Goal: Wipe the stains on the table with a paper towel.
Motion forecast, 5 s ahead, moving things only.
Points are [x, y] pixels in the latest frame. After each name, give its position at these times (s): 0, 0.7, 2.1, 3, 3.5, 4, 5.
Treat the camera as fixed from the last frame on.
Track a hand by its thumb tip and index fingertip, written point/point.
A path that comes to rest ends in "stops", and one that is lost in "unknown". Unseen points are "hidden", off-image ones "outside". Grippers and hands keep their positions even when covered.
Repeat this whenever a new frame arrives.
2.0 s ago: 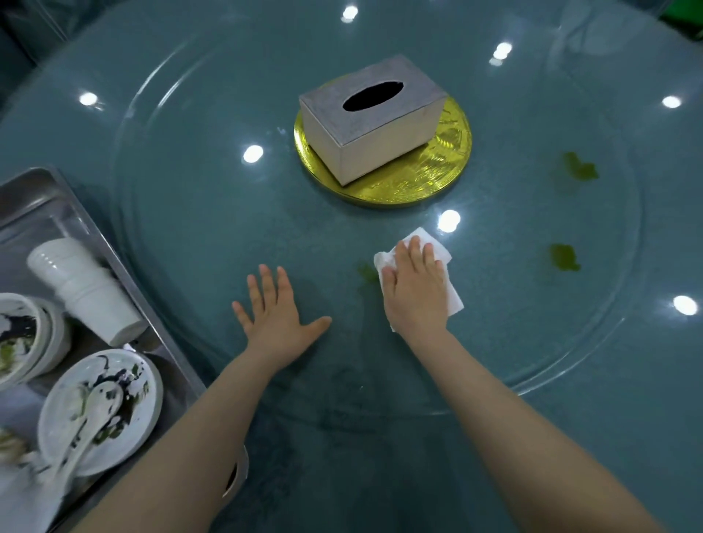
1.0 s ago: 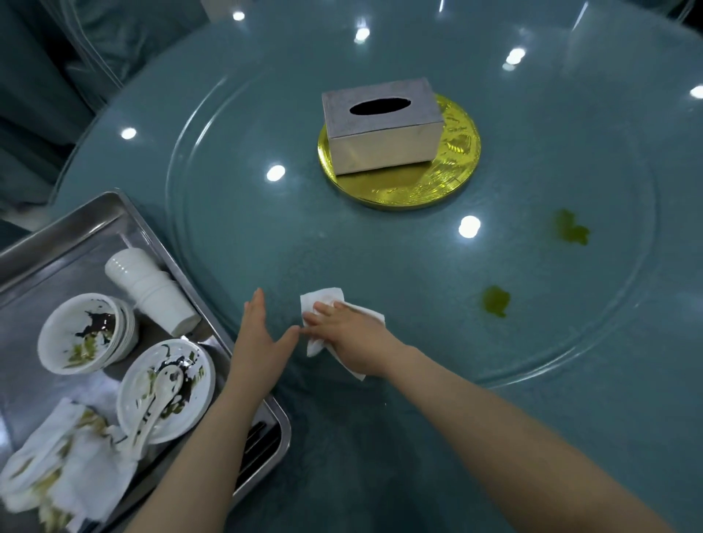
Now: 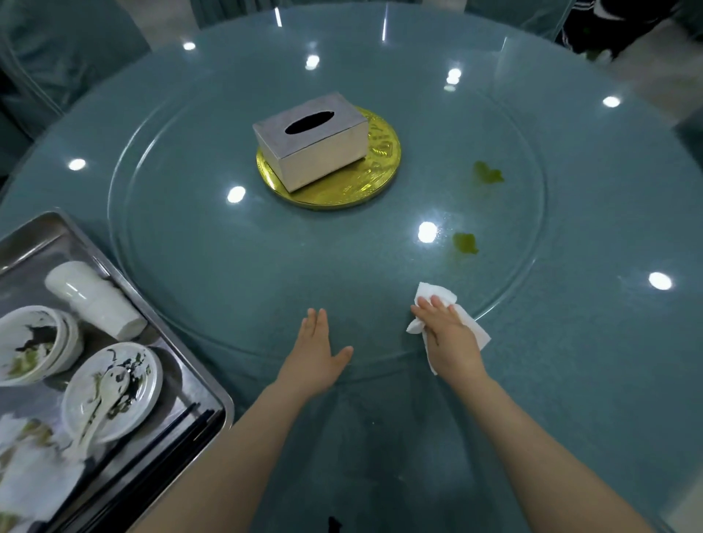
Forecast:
white paper towel: [445, 319] [377, 319] [301, 285] [432, 327] [455, 314] [386, 328] [258, 268]
left hand: [348, 343]/[316, 305] [296, 336]/[267, 305] [296, 358]/[238, 298] [259, 351]/[215, 285] [314, 341]/[276, 289] [336, 345]/[282, 298] [273, 347]/[221, 287]
right hand: [433, 325]/[414, 309] [392, 351]/[367, 328] [299, 299]/[279, 264] [451, 341]/[416, 314] [462, 324]/[432, 296] [404, 343]/[371, 314] [265, 272]/[240, 256]

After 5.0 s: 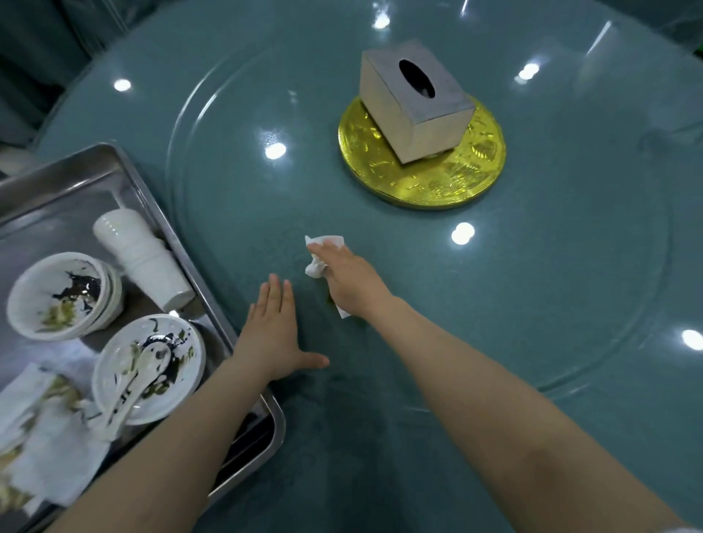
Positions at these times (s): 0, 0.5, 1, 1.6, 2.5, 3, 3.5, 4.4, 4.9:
white paper towel: [326, 262] [342, 313] [436, 343] [519, 308] [510, 326] [515, 300] [453, 269] [399, 326] [369, 362]
left hand: [330, 358]/[283, 275] [340, 365]/[292, 283] [375, 385]/[359, 315] [377, 357]/[367, 317] [338, 352]/[316, 304] [343, 346]/[321, 294] [330, 338]/[303, 290] [275, 377]/[257, 334] [152, 395]/[151, 351]
right hand: [333, 268]/[309, 243] [358, 325]/[330, 300] [459, 373]/[419, 327] [524, 327]/[513, 287] [535, 354]/[492, 313] [511, 315]/[507, 280] [459, 286]/[445, 255] [422, 355]/[381, 316] [377, 394]/[355, 361]

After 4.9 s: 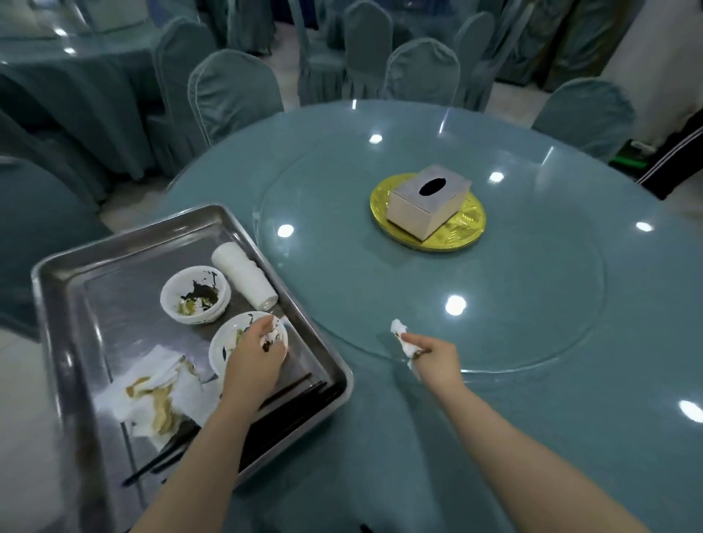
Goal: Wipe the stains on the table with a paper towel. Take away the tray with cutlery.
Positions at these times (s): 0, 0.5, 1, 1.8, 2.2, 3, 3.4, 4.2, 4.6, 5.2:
white paper towel: [406, 343] [365, 327] [451, 314] [379, 281] [341, 305] hidden hidden hidden hidden hidden
steel tray with dirty dishes: [176, 346] [176, 346] [176, 346] [176, 346] [176, 346] [200, 354] [209, 350] [228, 309] [415, 340] outside
left hand: [275, 341]/[272, 315] [198, 351]/[194, 323] [272, 317]/[273, 295] [230, 327]/[238, 311] [158, 375]/[166, 352] [70, 448]/[59, 416] [81, 446]/[58, 414] [56, 366]/[40, 316] [265, 362]/[256, 301] outside
right hand: [415, 361]/[399, 336] [375, 349]/[358, 319] [455, 327]/[446, 304] [389, 287]/[375, 279] [350, 307]/[338, 296] [244, 338]/[242, 329] [312, 343]/[318, 325] [354, 349]/[351, 314] [620, 512]/[624, 447] unknown

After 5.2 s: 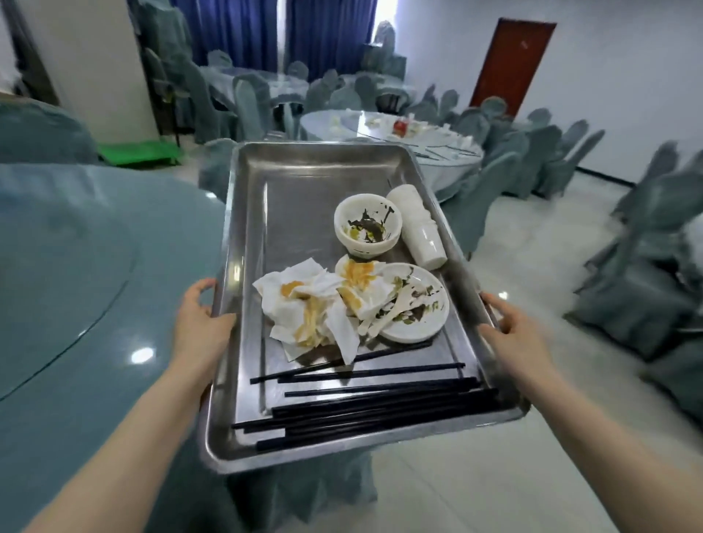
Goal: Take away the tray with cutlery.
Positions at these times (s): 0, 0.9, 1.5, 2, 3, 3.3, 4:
steel tray with dirty dishes: [343, 291] [696, 464] outside outside outside outside outside
left hand: [232, 317]/[217, 281] [577, 364]/[593, 338] [688, 362]/outside outside outside outside outside
right hand: [483, 326]/[479, 292] outside outside outside outside outside outside

